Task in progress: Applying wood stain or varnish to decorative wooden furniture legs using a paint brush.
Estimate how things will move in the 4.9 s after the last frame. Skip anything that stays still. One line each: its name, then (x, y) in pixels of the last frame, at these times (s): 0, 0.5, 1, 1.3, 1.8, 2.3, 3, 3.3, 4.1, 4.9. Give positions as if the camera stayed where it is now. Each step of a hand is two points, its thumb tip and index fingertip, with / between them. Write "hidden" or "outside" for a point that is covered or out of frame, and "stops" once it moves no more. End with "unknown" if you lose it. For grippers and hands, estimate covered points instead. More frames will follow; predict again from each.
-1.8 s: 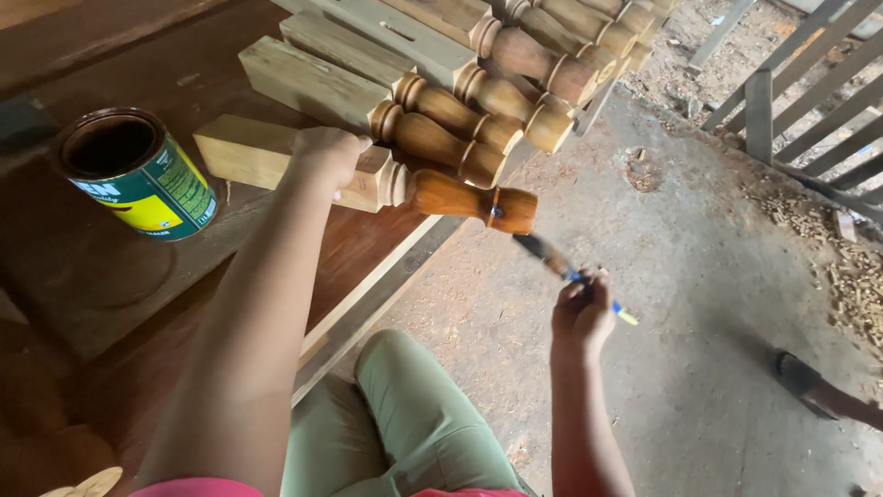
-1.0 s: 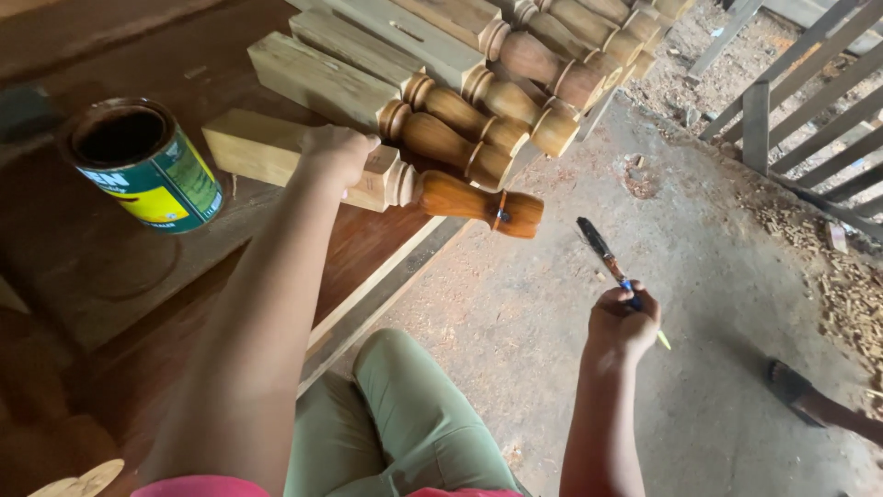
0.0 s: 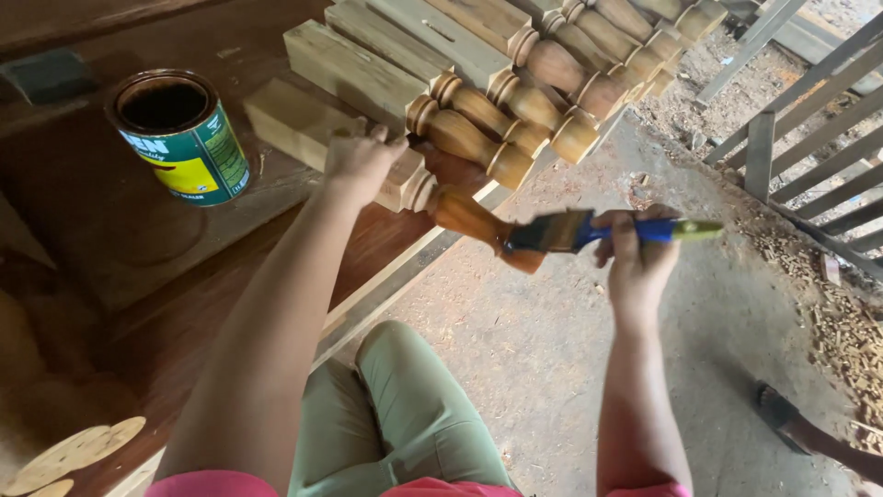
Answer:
turned wooden furniture leg: (389, 175) (381, 180) (371, 193) (365, 196) (378, 192) (387, 183) (385, 180) (410, 180) (418, 221) (420, 216)
blue-handled paint brush: (611, 231) (618, 245) (603, 247) (618, 227) (502, 213) (512, 186) (571, 221) (580, 230) (501, 293) (537, 233)
left hand: (380, 156)/(401, 140) (371, 180)/(384, 143) (350, 192)/(362, 163) (334, 191)/(362, 164) (349, 193)/(378, 158) (362, 187)/(396, 143) (371, 213)/(400, 146) (409, 216)/(420, 148) (434, 249)/(405, 187) (424, 239)/(395, 186)
right hand: (636, 224)/(653, 221) (645, 224)/(653, 220) (632, 220)/(640, 220) (634, 204)/(637, 208) (492, 207)/(511, 197) (504, 174)/(519, 170) (562, 220)/(574, 209) (578, 236)/(595, 215) (497, 311)/(506, 309) (531, 244)/(542, 241)

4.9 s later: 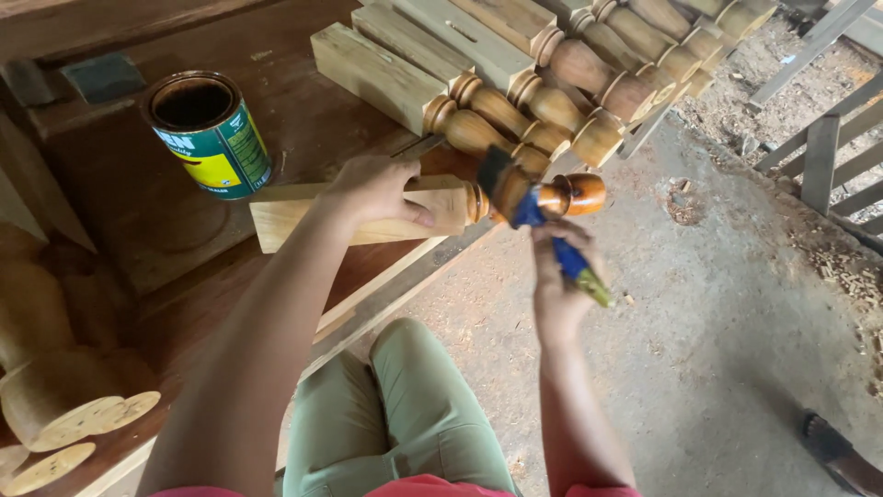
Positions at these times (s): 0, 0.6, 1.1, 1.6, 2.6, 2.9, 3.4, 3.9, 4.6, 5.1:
blue-handled paint brush: (541, 225) (524, 265) (512, 273) (538, 231) (551, 225) (527, 274) (538, 258) (512, 286) (523, 259) (525, 247)
left hand: (432, 229)/(409, 177) (419, 243)/(407, 172) (413, 233)/(409, 181) (415, 242)/(411, 186) (409, 246)/(414, 198) (420, 245)/(419, 179) (425, 245)/(393, 168) (420, 219)/(383, 177) (421, 217)/(378, 183) (415, 214)/(386, 171)
right hand: (535, 236)/(545, 233) (517, 266)/(522, 267) (508, 274)/(514, 278) (536, 233)/(544, 232) (545, 227)/(555, 227) (521, 278)/(528, 279) (532, 260)/(541, 260) (510, 296)/(519, 296) (522, 265)/(530, 266) (528, 258)/(537, 260)

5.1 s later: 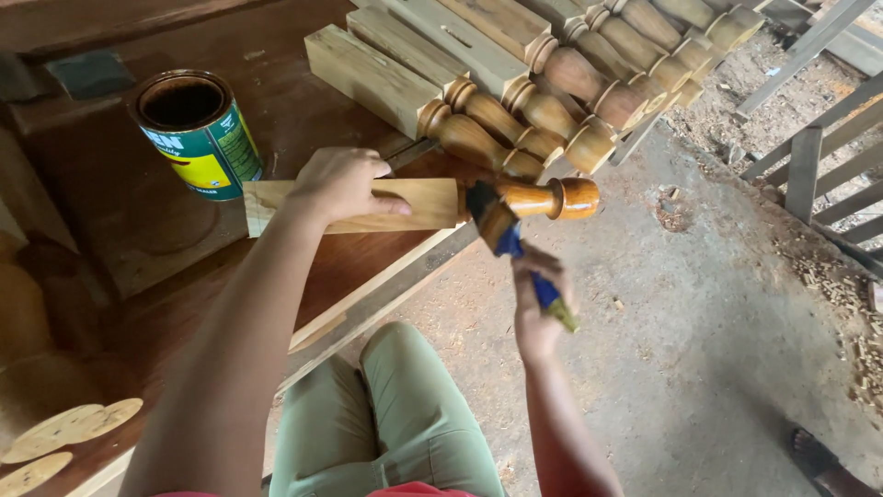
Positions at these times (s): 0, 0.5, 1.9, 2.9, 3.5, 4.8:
turned wooden furniture leg: (421, 204) (420, 198) (417, 226) (418, 252) stops
blue-handled paint brush: (520, 255) (525, 268) (610, 173) (603, 246) (584, 246) (578, 217)
left hand: (410, 219)/(381, 175) (390, 238)/(383, 174) (403, 265)/(393, 195) (406, 261)/(427, 228) (403, 258)/(425, 227) (406, 264)/(420, 241)
right hand: (523, 266)/(532, 269) (523, 264)/(529, 266) (602, 169)/(603, 169) (596, 240)/(598, 237) (577, 242)/(578, 238) (574, 205)/(574, 203)

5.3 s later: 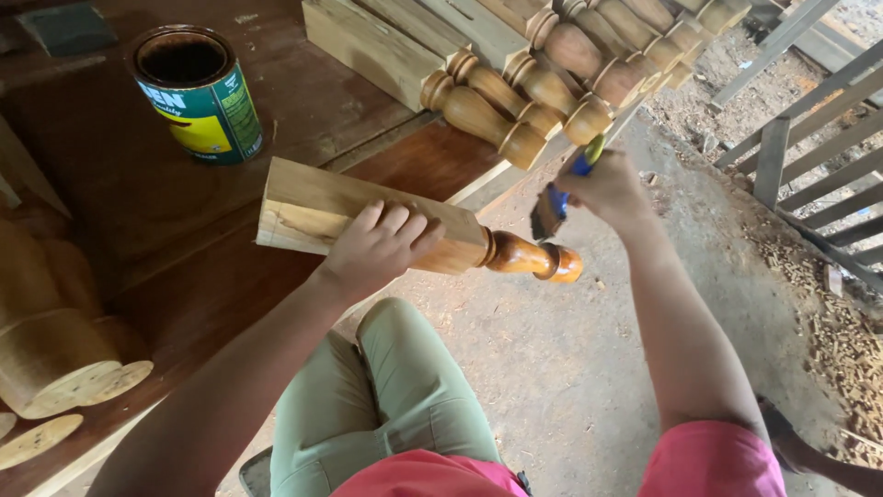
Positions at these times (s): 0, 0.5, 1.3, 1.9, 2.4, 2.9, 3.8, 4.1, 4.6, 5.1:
turned wooden furniture leg: (433, 236) (431, 218) (426, 202) stops
blue-handled paint brush: (567, 189) (622, 254) (526, 283) (493, 301) (547, 248) (551, 272) (545, 245) (527, 257) (499, 291) (545, 249)
left hand: (415, 244)/(437, 219) (405, 256)/(416, 183) (405, 237)/(402, 166) stops
right hand: (565, 185)/(568, 186) (613, 249)/(623, 245) (521, 289)/(531, 290) (490, 310)/(498, 308) (542, 262)/(551, 266) (549, 280)/(559, 281) (536, 245)/(546, 244) (533, 262)/(537, 266) (499, 295)/(505, 293) (540, 254)/(550, 260)

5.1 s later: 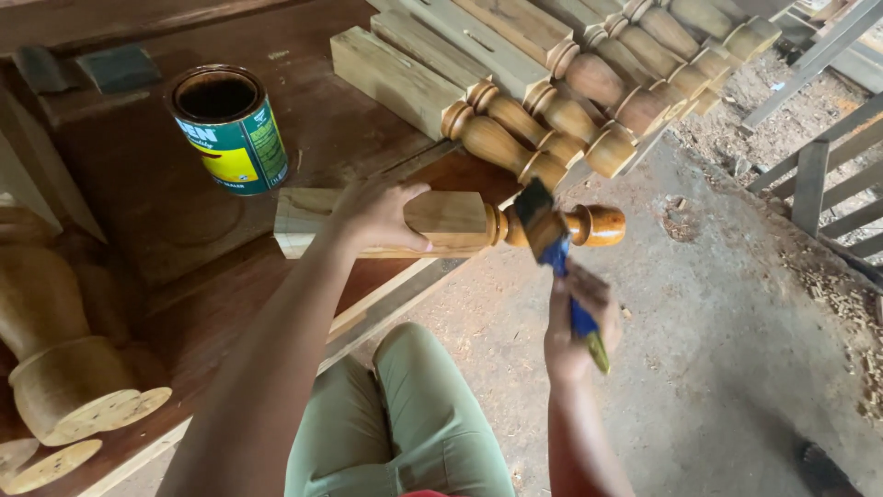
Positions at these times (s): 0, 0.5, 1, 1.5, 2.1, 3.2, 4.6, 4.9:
turned wooden furniture leg: (448, 224) (449, 223) (449, 225) (439, 209) (456, 226) stops
blue-handled paint brush: (563, 272) (560, 309) (591, 313) (547, 257) (534, 315) (516, 333) (507, 332) (548, 297)
left hand: (428, 257)/(422, 190) (431, 253)/(425, 182) (435, 244)/(398, 196) (424, 219)/(402, 167) (429, 265)/(418, 188) stops
right hand: (558, 277)/(567, 283) (556, 308)/(563, 304) (587, 321)/(605, 323) (542, 268)/(556, 269) (527, 321)/(538, 316) (514, 338)/(524, 334) (507, 338)/(513, 336) (542, 306)/(554, 309)

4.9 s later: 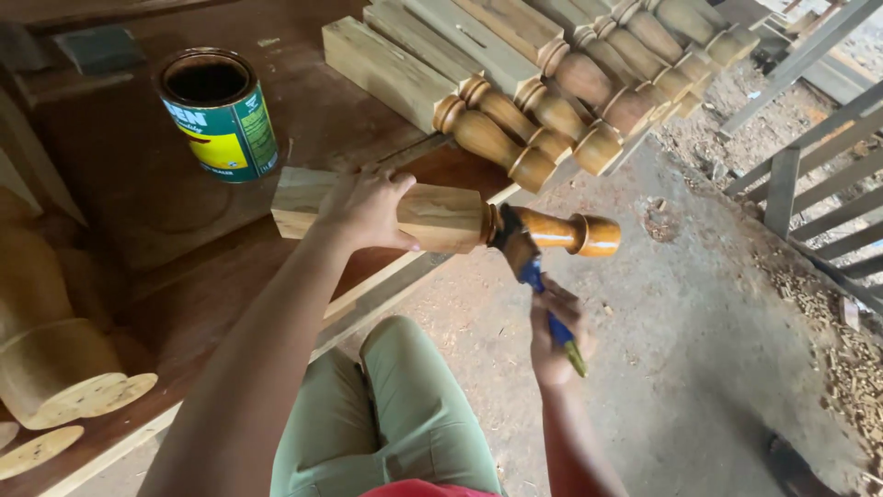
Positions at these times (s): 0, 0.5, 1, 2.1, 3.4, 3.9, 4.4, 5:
turned wooden furniture leg: (443, 220) (440, 217) (445, 215) (452, 222) (446, 267) (451, 266) (450, 271) (451, 276)
blue-handled paint brush: (538, 287) (522, 305) (513, 303) (564, 263) (611, 300) (558, 212) (589, 230) (551, 248)
left hand: (419, 251)/(404, 180) (419, 254)/(404, 179) (419, 254)/(408, 176) (421, 255)/(408, 183) (398, 266)/(406, 241) stops
right hand: (532, 296)/(544, 299) (520, 315)/(533, 315) (516, 320)/(525, 320) (562, 277)/(572, 277) (625, 290)/(636, 291) (571, 191)/(582, 184) (610, 210)/(613, 204) (577, 232)/(582, 234)

